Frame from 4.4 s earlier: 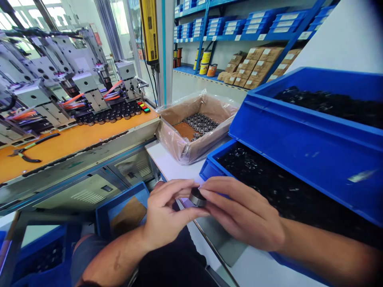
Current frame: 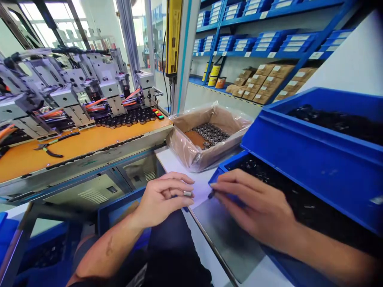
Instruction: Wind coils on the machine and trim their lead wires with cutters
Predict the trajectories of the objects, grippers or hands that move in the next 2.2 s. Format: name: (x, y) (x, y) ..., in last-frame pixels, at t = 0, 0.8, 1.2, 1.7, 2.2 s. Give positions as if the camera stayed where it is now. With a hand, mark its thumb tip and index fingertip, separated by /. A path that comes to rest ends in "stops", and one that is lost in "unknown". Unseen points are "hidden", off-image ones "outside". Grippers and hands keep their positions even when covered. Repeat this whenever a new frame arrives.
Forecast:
silver metal stator core: (188, 194) (208, 202) (206, 201) (206, 201) (211, 206)
small black plastic insert: (212, 193) (213, 204) (212, 203) (213, 203) (216, 209)
left hand: (195, 204)/(194, 189) (218, 223)/(211, 195) (217, 223)/(209, 194) (218, 222)/(210, 194) (225, 227)/(213, 198)
right hand: (221, 190)/(213, 188) (221, 203)/(213, 198) (217, 207)/(211, 196) (217, 206)/(212, 199) (219, 213)/(213, 207)

